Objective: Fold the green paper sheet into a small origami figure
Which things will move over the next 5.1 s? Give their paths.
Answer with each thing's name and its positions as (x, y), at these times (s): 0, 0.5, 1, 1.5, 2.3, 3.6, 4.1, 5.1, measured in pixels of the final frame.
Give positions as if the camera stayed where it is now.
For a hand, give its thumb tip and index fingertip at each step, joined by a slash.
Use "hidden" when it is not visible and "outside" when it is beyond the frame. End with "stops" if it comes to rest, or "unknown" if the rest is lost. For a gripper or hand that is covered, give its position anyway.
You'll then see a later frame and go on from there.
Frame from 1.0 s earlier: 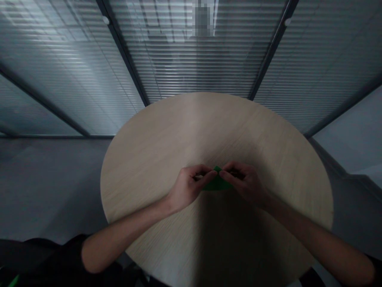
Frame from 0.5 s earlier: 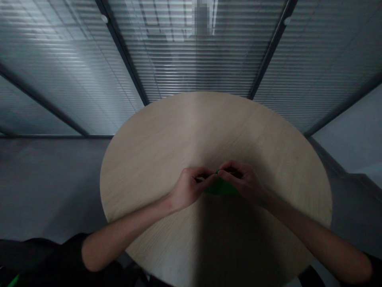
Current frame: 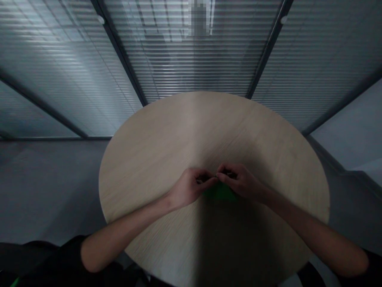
green folded paper: (220, 191) (218, 172) (219, 171) (220, 171) (223, 170) (220, 174) (217, 175) (216, 176)
left hand: (218, 179)/(217, 185) (219, 177)/(216, 169) (222, 178)/(213, 188) (210, 166)/(204, 173) (203, 159)/(199, 172) (211, 166)/(207, 176) (203, 170)/(197, 175) (211, 178)/(209, 164)
right hand: (216, 176)/(219, 181) (221, 160)/(221, 167) (223, 159)/(225, 167) (224, 160)/(225, 166) (227, 158)/(228, 165) (224, 162)/(225, 169) (219, 165)/(220, 170) (219, 164)/(219, 170)

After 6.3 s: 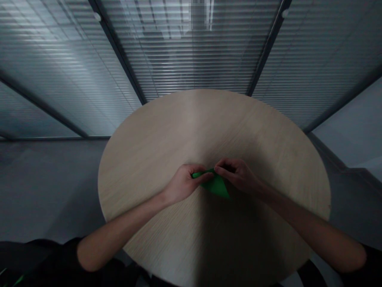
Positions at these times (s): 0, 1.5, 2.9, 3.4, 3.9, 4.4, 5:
green folded paper: (216, 183) (213, 174) (214, 173) (214, 173) (215, 173) (216, 171) (213, 162)
left hand: (212, 174)/(210, 181) (204, 170)/(205, 165) (221, 215)/(232, 195) (220, 199)/(221, 188) (225, 215)/(229, 196) (202, 165)/(192, 156) (219, 175)/(216, 182)
right hand: (215, 169)/(215, 175) (218, 165)/(218, 170) (217, 165)/(218, 168) (217, 166)/(218, 169) (216, 166)/(218, 170) (219, 159)/(221, 165) (222, 155)/(225, 164)

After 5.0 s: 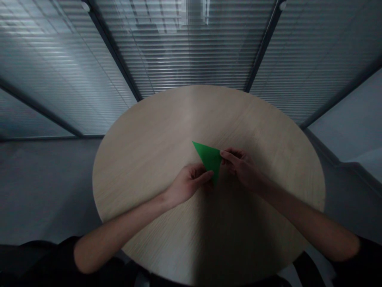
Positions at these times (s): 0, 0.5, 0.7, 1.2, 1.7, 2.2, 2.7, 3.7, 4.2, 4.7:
green folded paper: (210, 159) (210, 158) (209, 157) (213, 153) (220, 170) (213, 185) (211, 174) (208, 180) (206, 182) (205, 182)
left hand: (217, 172)/(213, 179) (216, 173)/(214, 177) (215, 173)/(211, 177) (211, 166)/(208, 168) (208, 165)/(204, 167) (207, 169)/(207, 171) (210, 168)/(210, 171) (210, 169)/(210, 176) (211, 170)/(207, 178) (209, 170)/(206, 178)
right hand: (219, 151)/(222, 161) (219, 150)/(221, 160) (217, 152)/(219, 162) (214, 161)/(214, 162) (219, 160)/(217, 163) (218, 170)/(211, 172) (213, 164)/(212, 164) (215, 162)/(218, 167) (216, 164)/(219, 167) (218, 165)/(221, 168)

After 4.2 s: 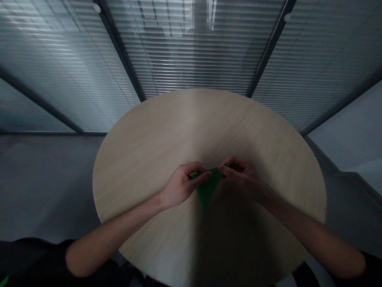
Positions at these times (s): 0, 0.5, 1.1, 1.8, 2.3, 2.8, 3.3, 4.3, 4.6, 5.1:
green folded paper: (207, 186) (206, 186) (206, 186) (207, 187) (207, 187) (208, 187) (212, 179) (210, 182) (210, 184) (215, 165)
right hand: (218, 168)/(221, 171) (220, 169)/(223, 172) (221, 169)/(227, 174) (223, 166)/(225, 173) (221, 173)/(220, 172) (217, 172)/(223, 177) (223, 166)/(227, 171) (221, 168)/(223, 172) (217, 172)/(219, 173) (225, 160)/(226, 162)

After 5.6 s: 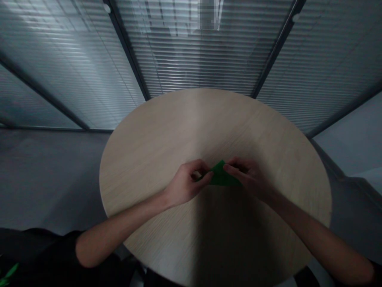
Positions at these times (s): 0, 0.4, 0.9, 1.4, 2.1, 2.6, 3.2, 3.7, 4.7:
green folded paper: (221, 175) (223, 169) (228, 167) (228, 166) (222, 174) (222, 174) (223, 174) (218, 168) (213, 154)
left hand: (214, 174)/(211, 178) (215, 176)/(208, 165) (212, 168)/(203, 168) (215, 175)/(208, 160) (217, 173)/(211, 177) (217, 173)/(210, 178) (216, 173)/(211, 179) (214, 169)/(210, 173) (201, 152)/(196, 159)
right hand: (223, 167)/(224, 172) (228, 161)/(228, 166) (231, 159)/(234, 166) (233, 157)/(234, 164) (224, 164)/(223, 169) (224, 166)/(224, 172) (223, 166)/(224, 171) (221, 172)/(222, 174) (224, 166)/(227, 169)

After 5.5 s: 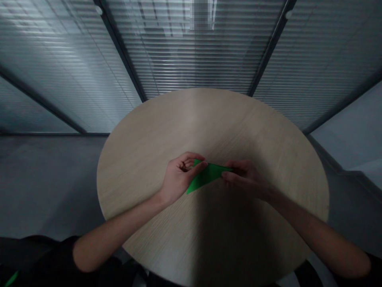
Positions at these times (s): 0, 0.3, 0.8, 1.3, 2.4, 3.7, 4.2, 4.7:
green folded paper: (207, 175) (205, 174) (206, 176) (205, 176) (208, 182) (215, 187) (211, 178) (210, 179)
left hand: (208, 164)/(205, 163) (206, 161)/(203, 160) (214, 168)/(208, 167) (211, 164)/(195, 178) (212, 170)/(211, 176) (212, 173)/(212, 176) (223, 219)/(224, 202) (220, 222)/(222, 199)
right hand: (220, 175)/(224, 180) (220, 170)/(224, 180) (221, 168)/(224, 173) (219, 169)/(222, 177) (216, 178)/(217, 181) (215, 171)/(217, 178) (215, 169)/(216, 175) (215, 169)/(217, 174)

